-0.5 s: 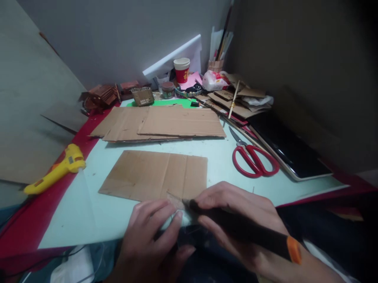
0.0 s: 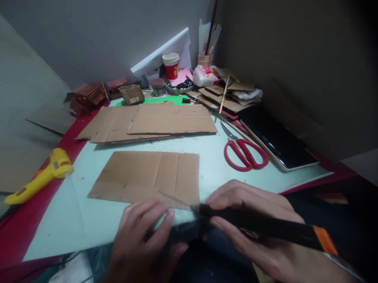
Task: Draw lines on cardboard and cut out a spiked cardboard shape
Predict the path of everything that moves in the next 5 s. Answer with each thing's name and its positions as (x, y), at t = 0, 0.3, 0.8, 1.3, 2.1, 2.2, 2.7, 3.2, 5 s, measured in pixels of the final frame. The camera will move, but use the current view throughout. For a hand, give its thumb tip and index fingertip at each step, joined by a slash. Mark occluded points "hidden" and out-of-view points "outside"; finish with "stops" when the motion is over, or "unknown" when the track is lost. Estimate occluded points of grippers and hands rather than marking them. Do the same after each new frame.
black marker with orange end: (263, 224) (284, 227) (269, 215) (212, 202) (203, 201) (208, 201) (240, 220) (284, 241) (254, 181)
clear plastic set square: (176, 212) (178, 215) (176, 211) (177, 210) (176, 212) (177, 212) (176, 212) (178, 214) (209, 195)
left hand: (173, 235)/(173, 218) (172, 230)/(174, 215) (174, 234)/(174, 217) (179, 240)/(175, 216) (180, 238)/(177, 216) (179, 237)/(176, 215) (176, 234)/(175, 216) (173, 233)/(174, 217) (143, 174)/(155, 151)
right hand: (214, 221)/(213, 216) (229, 219)/(231, 222) (222, 211)/(221, 205) (188, 206)/(180, 199) (182, 207)/(172, 200) (183, 208)/(174, 201) (206, 221)/(200, 214) (232, 233)/(229, 223) (266, 211)/(243, 200)

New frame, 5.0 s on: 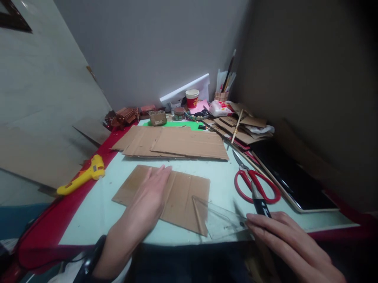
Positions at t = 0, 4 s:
black marker with orange end: (263, 215) (225, 198)
clear plastic set square: (217, 221) (195, 217)
right hand: (275, 251)/(251, 233) (235, 236)/(214, 215)

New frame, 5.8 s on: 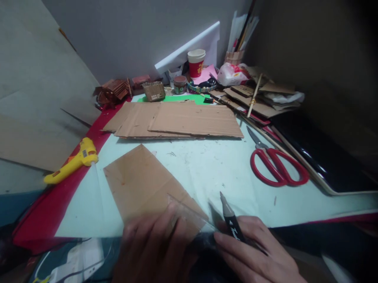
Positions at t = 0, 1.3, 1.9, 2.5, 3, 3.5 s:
black marker with orange end: (234, 228) (280, 226) (217, 181) (213, 182) (212, 183) (214, 219)
right hand: (241, 259)/(217, 251) (271, 229)/(254, 210) (192, 186)/(190, 184) (191, 185)/(189, 185) (191, 187)/(189, 185) (229, 260)/(203, 247)

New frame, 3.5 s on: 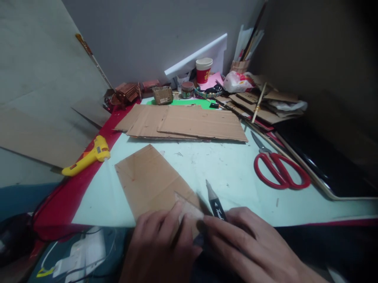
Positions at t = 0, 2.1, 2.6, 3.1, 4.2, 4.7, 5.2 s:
black marker with orange end: (219, 214) hidden (289, 188) (295, 189) (288, 199) (299, 196) (314, 193)
small rectangular cardboard piece: (157, 189) (179, 189) (176, 190) (173, 191) (179, 193) (174, 186) (174, 186)
clear plastic set square: (192, 215) hidden (258, 190) (264, 190) (228, 170) (215, 188) (200, 210)
left hand: (192, 238)/(190, 218) (136, 226)/(156, 240) unknown

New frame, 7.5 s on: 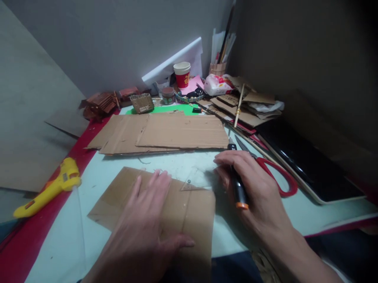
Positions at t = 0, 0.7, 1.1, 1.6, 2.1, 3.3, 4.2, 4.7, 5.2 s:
black marker with orange end: (236, 177) (225, 181) (222, 180) (221, 177) (223, 182) (233, 212) (238, 212) (239, 210) (241, 207)
small rectangular cardboard piece: (161, 214) (149, 213) stops
clear plastic set square: (200, 180) (190, 182) (191, 182) (191, 181) (193, 182) (196, 208) (198, 209) stops
left hand: (188, 234)/(171, 174) (151, 203)/(165, 190) (159, 207)/(177, 188) (151, 205)/(176, 189) (150, 208)/(175, 189) (171, 233)/(187, 212) (169, 239)/(189, 219) (182, 239)/(190, 218) (187, 238)/(193, 218)
right hand: (226, 170)/(215, 167) (218, 185)/(204, 176) (221, 197)/(201, 178) (216, 191)/(202, 174) (210, 182)/(205, 178) (238, 238)/(207, 223) (243, 236)/(212, 223) (247, 241)/(216, 218) (242, 245)/(220, 214)

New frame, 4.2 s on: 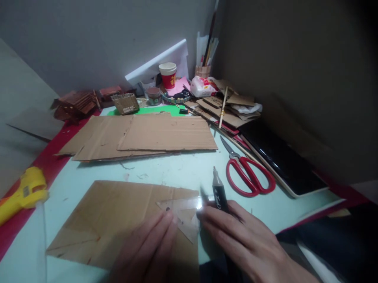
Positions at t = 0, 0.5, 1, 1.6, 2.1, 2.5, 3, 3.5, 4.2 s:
black marker with orange end: (223, 214) (225, 211) (226, 208) (226, 221) (231, 222) (235, 190) (193, 183) (188, 183) (222, 176)
left hand: (155, 250)/(176, 226) (168, 248)/(176, 224) (172, 248)/(179, 224) (164, 243)/(176, 221) (166, 241)/(177, 219) (168, 242)/(179, 221) (169, 243)/(181, 220) (169, 242)/(179, 221) (166, 242)/(178, 222)
right hand: (229, 239)/(198, 227) (232, 243)/(203, 222) (228, 247)/(206, 217) (235, 227)/(203, 214) (234, 227)/(206, 208) (208, 187)/(199, 189) (172, 189)/(172, 191) (167, 191)/(169, 192) (203, 179)/(204, 190)

